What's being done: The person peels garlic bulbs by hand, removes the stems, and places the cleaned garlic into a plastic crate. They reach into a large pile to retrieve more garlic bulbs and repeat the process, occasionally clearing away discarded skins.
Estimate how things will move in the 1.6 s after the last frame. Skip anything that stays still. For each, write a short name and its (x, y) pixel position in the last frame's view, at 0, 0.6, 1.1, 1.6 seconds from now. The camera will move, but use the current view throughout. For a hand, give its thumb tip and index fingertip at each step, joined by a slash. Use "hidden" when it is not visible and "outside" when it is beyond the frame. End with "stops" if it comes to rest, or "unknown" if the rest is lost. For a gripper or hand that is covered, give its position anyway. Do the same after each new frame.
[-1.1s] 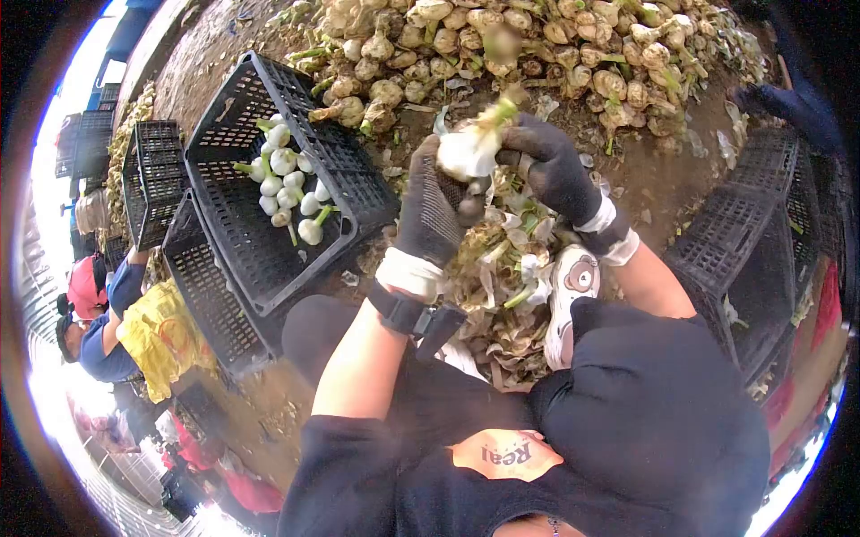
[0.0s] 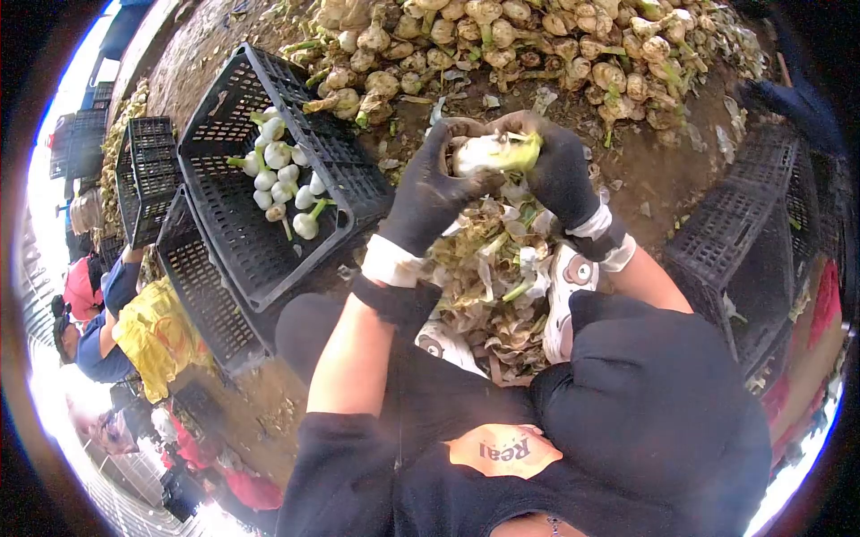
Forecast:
white garlic bulb with stem: (489, 153) (488, 171) (478, 138) (444, 135)
left hand: (494, 174)/(472, 125) (481, 183)/(470, 140) (489, 149)/(473, 117) (452, 134)/(447, 103)
right hand: (504, 142)/(499, 130) (518, 160)/(507, 141) (504, 142)/(506, 140) (491, 203)/(481, 179)

